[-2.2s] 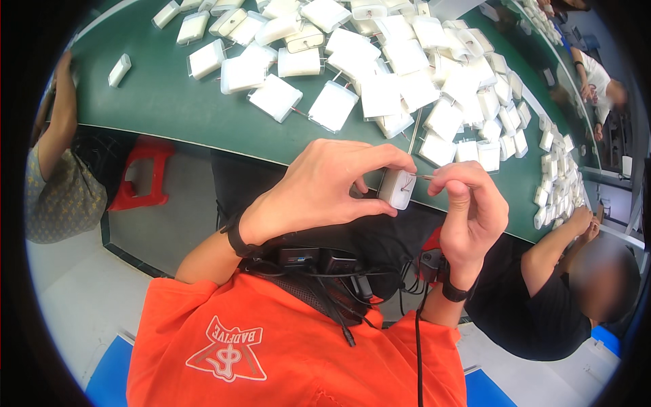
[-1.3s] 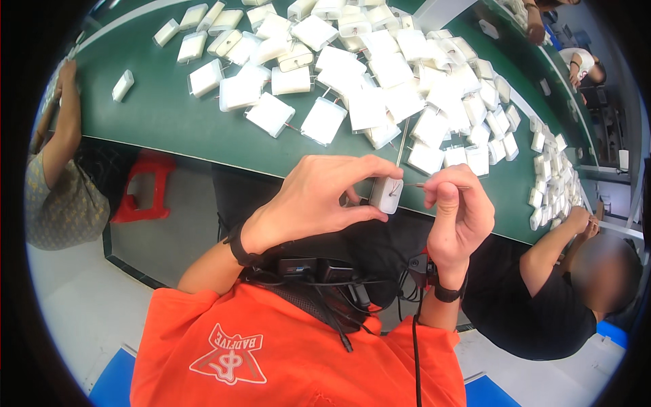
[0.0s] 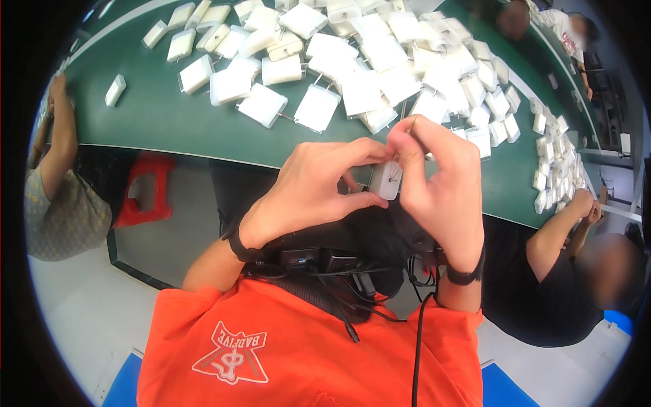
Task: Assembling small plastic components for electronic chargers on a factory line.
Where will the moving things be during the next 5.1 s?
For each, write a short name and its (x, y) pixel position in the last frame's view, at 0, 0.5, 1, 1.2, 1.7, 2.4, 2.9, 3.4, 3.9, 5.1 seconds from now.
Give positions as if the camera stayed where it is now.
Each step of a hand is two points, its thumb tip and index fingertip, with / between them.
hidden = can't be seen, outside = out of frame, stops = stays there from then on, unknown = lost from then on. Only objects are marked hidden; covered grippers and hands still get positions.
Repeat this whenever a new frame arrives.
white plastic component with thin wires: (387, 180) (387, 181) (388, 180) (388, 181) (387, 182) (388, 183) (388, 186) (387, 185) (388, 185) (377, 192)
thin metal pick tool: (399, 155) (433, 171) (430, 169) (428, 166) (434, 164) (425, 156) (454, 158) (438, 172) (434, 171) (455, 174)
left hand: (372, 196)/(387, 153) (375, 197)/(392, 159) (377, 199)/(392, 157) (379, 199)/(393, 159) (377, 199)/(391, 161) (375, 202)/(385, 165) (379, 201)/(401, 164) (379, 202)/(397, 163) (381, 203)/(398, 163) (366, 226)/(391, 168)
right hand: (400, 135)/(399, 141) (436, 164)/(424, 162) (443, 163)/(422, 162) (445, 160)/(423, 165) (420, 165)/(421, 165) (407, 154)/(412, 151) (438, 153)/(432, 151) (431, 164)/(431, 164) (425, 164)/(425, 161) (479, 161)/(462, 166)

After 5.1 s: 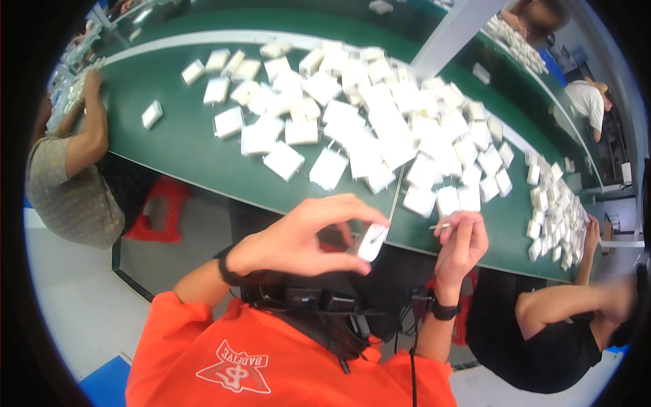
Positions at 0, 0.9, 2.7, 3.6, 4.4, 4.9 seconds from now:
thin metal pick tool: (444, 226) (439, 223) (419, 226) (423, 223) (424, 221) (430, 218)
left hand: (360, 269)/(382, 222) (312, 29)/(312, 18) (387, 241)/(386, 216) (385, 247)/(398, 212) (378, 242)/(397, 209) (382, 245)/(404, 208)
right hand: (466, 213)/(451, 219) (447, 218)/(437, 222) (405, 225)/(406, 219) (408, 223)/(410, 218) (407, 219)/(407, 217) (414, 216)/(412, 210)

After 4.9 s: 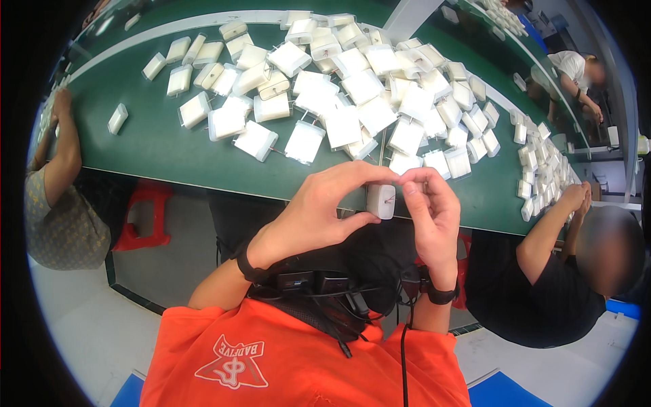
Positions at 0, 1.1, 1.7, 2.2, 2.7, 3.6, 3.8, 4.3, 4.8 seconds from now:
thin metal pick tool: (420, 184) (423, 194) (426, 188) (428, 196) (425, 196) (422, 194) (419, 194) (408, 180) (418, 197)
right hand: (402, 184)/(400, 177) (394, 197)/(392, 186) (433, 186)/(414, 181) (426, 189)/(417, 187) (425, 188)/(415, 188) (419, 188)/(413, 189) (415, 189)/(412, 189) (417, 165)/(408, 173) (418, 190)/(411, 190)

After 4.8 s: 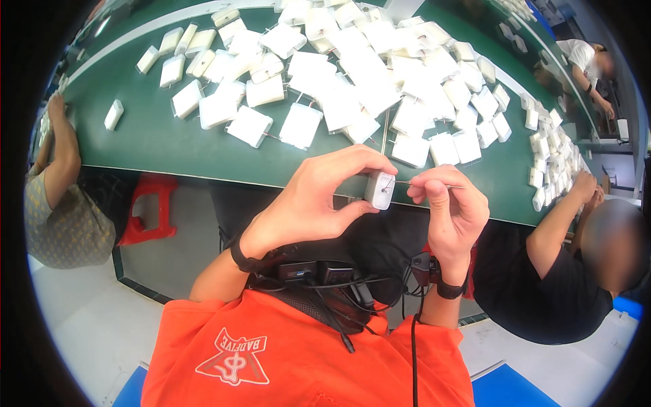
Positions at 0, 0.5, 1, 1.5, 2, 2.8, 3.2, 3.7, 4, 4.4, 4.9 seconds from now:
thin metal pick tool: (423, 184) (416, 188) (432, 183) (432, 184) (422, 174) (438, 186) (433, 184) (429, 183) (423, 184) (436, 175) (428, 182)
right hand: (424, 176)/(416, 176) (432, 172)/(410, 175) (402, 188)/(404, 173) (399, 190)/(402, 181) (406, 176)/(405, 173) (438, 178)/(427, 175) (429, 178)/(425, 177) (423, 175)/(419, 175) (409, 176)/(409, 176) (450, 162)/(439, 172) (397, 186)/(398, 179)

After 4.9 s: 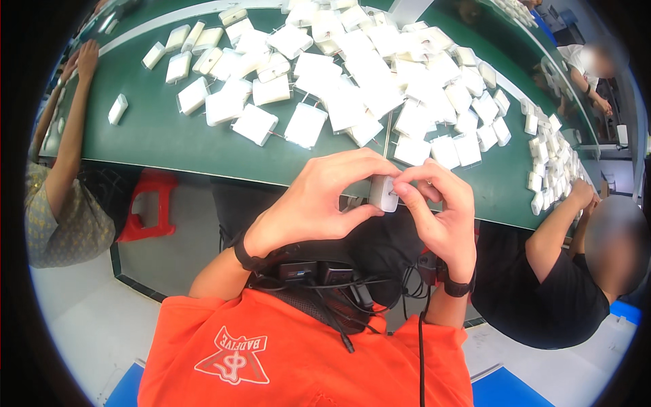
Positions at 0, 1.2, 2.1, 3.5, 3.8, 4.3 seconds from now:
thin metal pick tool: (429, 183) (430, 179) (428, 183) (450, 159) (441, 182) (434, 183)
right hand: (399, 187)/(400, 180) (396, 182)/(401, 166) (394, 183)/(401, 165) (435, 165)/(435, 157) (437, 172)/(432, 170) (429, 174)/(428, 173)

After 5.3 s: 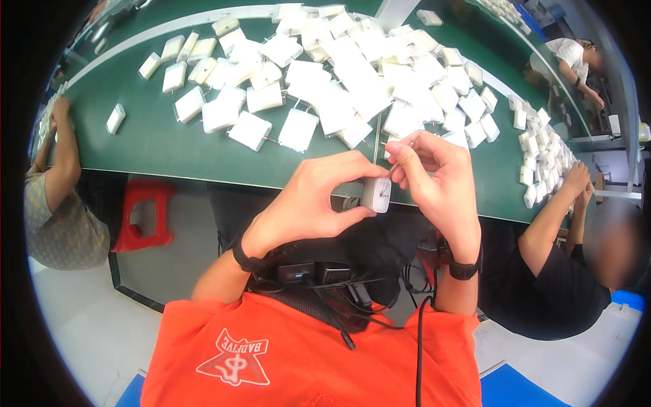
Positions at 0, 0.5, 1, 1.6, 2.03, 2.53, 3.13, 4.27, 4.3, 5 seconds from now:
white plastic component with thin wires: (376, 194) (377, 189) (375, 201) (380, 190) (379, 194) (379, 194) (381, 188) (496, 61) (499, 64) (499, 68)
thin metal pick tool: (401, 159) (419, 181) (431, 179) (447, 177) (425, 179) (418, 180) (432, 158) hidden hidden hidden
left hand: (362, 211)/(382, 177) (363, 204)/(384, 169) (369, 215)/(379, 173) (370, 206)/(383, 170) (367, 209)/(384, 175) (366, 209)/(383, 175) (371, 206)/(382, 169) (346, 187)/(344, 174) stops
right hand: (392, 153)/(390, 153) (402, 180)/(401, 181) (383, 184)/(393, 172) (429, 171)/(422, 170) (419, 174)/(416, 173) (409, 173)/(408, 173) (426, 147)/(420, 157) (497, 56)/(504, 58) (496, 62)/(507, 64) (495, 64)/(508, 76)

